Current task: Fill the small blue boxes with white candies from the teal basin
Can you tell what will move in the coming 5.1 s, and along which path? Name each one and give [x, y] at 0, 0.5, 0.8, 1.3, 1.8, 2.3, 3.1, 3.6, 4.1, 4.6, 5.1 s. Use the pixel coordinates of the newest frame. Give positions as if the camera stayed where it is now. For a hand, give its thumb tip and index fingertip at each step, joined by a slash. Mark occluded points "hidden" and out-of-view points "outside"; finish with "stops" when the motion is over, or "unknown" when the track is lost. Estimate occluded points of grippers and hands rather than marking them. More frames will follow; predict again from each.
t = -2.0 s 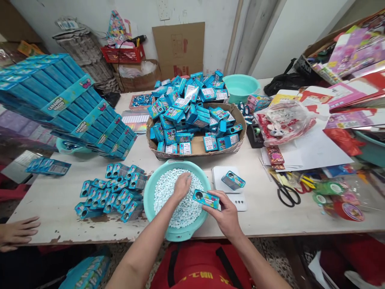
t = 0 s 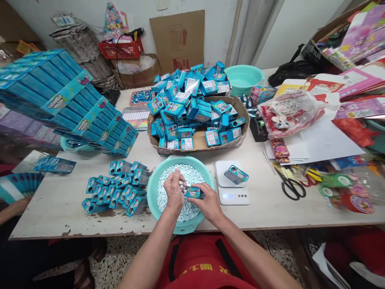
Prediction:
small blue candy box: [193, 193] [192, 188] [187, 189] [207, 189] [267, 189] [236, 169] stops
small blue candy box: [236, 175] [236, 175] [236, 175] [236, 175] [237, 167] [208, 186] [197, 194] [215, 196] [252, 206] [266, 207] [273, 210]
left hand: [177, 169]/[180, 179] [172, 165]/[174, 177] [169, 171]/[171, 179] [189, 172]/[190, 175] [235, 170]/[238, 164] [205, 186]/[202, 177] [185, 178]/[188, 180] [190, 180]/[191, 182] [229, 167]/[231, 168] [234, 164]/[240, 164] [230, 163]/[233, 162]
right hand: [188, 196]/[190, 185] [188, 193]/[191, 182] [185, 194]/[189, 184] [207, 193]/[210, 182] [266, 188]/[272, 184] [224, 184]/[233, 169] [196, 200]/[198, 190] [215, 201]/[215, 190] [254, 210]/[254, 203] [269, 209]/[269, 204] [276, 212]/[276, 208]

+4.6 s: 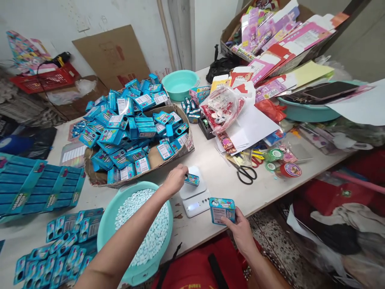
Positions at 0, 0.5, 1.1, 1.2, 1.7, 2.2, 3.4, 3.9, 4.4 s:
small blue candy box: [192, 179] [192, 179] [192, 179] [192, 179] [185, 174] [174, 217] [176, 238] [186, 227] [203, 210]
small blue candy box: [223, 210] [229, 211] [228, 212] [227, 211] [215, 198] [193, 183] stops
left hand: [184, 178]/[188, 176] [179, 179]/[180, 178] [182, 180]/[184, 178] [184, 179]/[186, 177] [183, 180]/[182, 173] [167, 224]/[167, 210] [148, 219]/[149, 214] [155, 217]/[161, 211] [183, 211]/[185, 191]
right hand: [222, 215]/[224, 207] [228, 215]/[231, 208] [225, 216]/[229, 209] [224, 215]/[229, 209] [209, 203]/[216, 195] [183, 216]/[187, 194] [164, 258]/[170, 236] [174, 246]/[182, 226] [193, 221]/[199, 208]

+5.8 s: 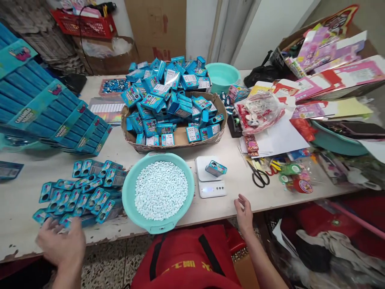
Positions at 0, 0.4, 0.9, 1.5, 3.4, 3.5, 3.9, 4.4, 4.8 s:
small blue candy box: [216, 169] [220, 171] [107, 216] [126, 219] hidden hidden hidden hidden hidden
small blue candy box: hidden hidden hidden hidden hidden hidden hidden [172, 118] [179, 144]
cluster of upright blue boxes: [82, 193] [82, 193] [82, 193] [86, 204] [10, 203] stops
heap of empty blue boxes: [170, 112] [170, 112] [170, 112] [170, 112] [170, 112] [167, 113] [173, 122] [177, 124] [176, 121]
left hand: [82, 211]/[57, 208] [217, 173]/[222, 162] [110, 219]/[99, 214] [129, 214]/[102, 224] [135, 82]/[127, 76] [145, 81]/[136, 77] [168, 103]/[164, 94] [180, 126]/[173, 111] [174, 146]/[173, 141]
right hand: [237, 199]/[238, 195] [224, 190]/[229, 186] [196, 172]/[199, 164] [123, 183]/[108, 162] [189, 136]/[193, 128] [191, 137]/[195, 125] [185, 133]/[197, 118] [191, 138]/[197, 128] [201, 158]/[206, 145]

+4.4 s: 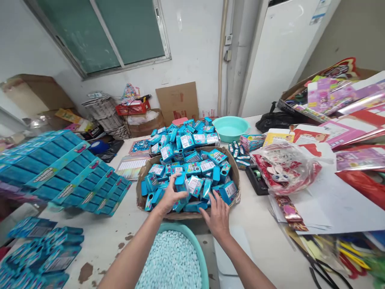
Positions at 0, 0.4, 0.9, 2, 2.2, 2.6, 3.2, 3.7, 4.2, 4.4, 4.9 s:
small blue candy box: [180, 184] [188, 215] [217, 264] outside outside outside [180, 286] [176, 281] [183, 275] [175, 281] [172, 287]
left hand: [188, 193]/[182, 175] [181, 219]/[182, 210] [188, 275]/[188, 270] [161, 262]/[165, 263] [163, 262]/[164, 261] [168, 255]/[168, 260] [164, 250]/[167, 256] [155, 243]/[161, 246] outside/[204, 280] [182, 283]/[179, 282] [150, 258]/[151, 259]
right hand: [202, 204]/[208, 191] [214, 244]/[219, 220] [224, 275]/[228, 260] outside outside/[179, 288] outside/[178, 282] outside/[177, 272] outside/[176, 271] [176, 284]/[182, 265] [169, 288]/[173, 269] outside/[171, 274]

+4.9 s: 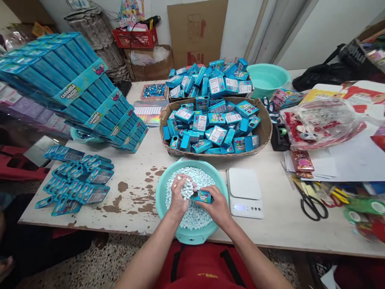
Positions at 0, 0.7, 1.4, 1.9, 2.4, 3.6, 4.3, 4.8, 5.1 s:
small blue candy box: [202, 197] [201, 196] [202, 194] [202, 195] [203, 193] [210, 196] [255, 201] [230, 203] [224, 202]
left hand: [186, 177]/[185, 179] [190, 174]/[188, 177] [190, 170]/[191, 180] [189, 171]/[189, 180] [192, 171]/[192, 180] [185, 171]/[185, 179] [197, 183]/[194, 187] [225, 198]/[231, 202] [222, 202]/[231, 205]
right hand: [197, 200]/[200, 190] [196, 199]/[198, 190] [198, 199]/[200, 189] [197, 199]/[201, 190] [199, 198]/[203, 188] [211, 204]/[214, 190] [260, 203]/[264, 196] [231, 209]/[236, 199] [222, 208]/[226, 198]

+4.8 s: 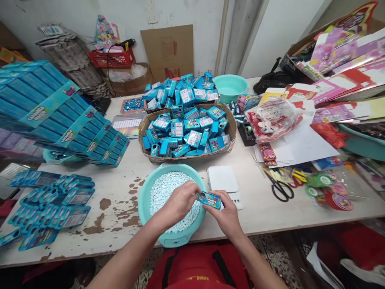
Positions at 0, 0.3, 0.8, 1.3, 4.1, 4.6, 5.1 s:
small blue candy box: [210, 200] [204, 201] [219, 190] [225, 177] stops
small blue candy box: hidden hidden hidden [181, 148] hidden hidden [295, 279]
left hand: [197, 194]/[203, 196] [195, 198]/[204, 199] [177, 172]/[179, 172] [183, 156]/[183, 149] unknown
right hand: [204, 204]/[208, 194] [197, 204]/[200, 194] [216, 191]/[220, 183] [223, 176]/[227, 171] unknown

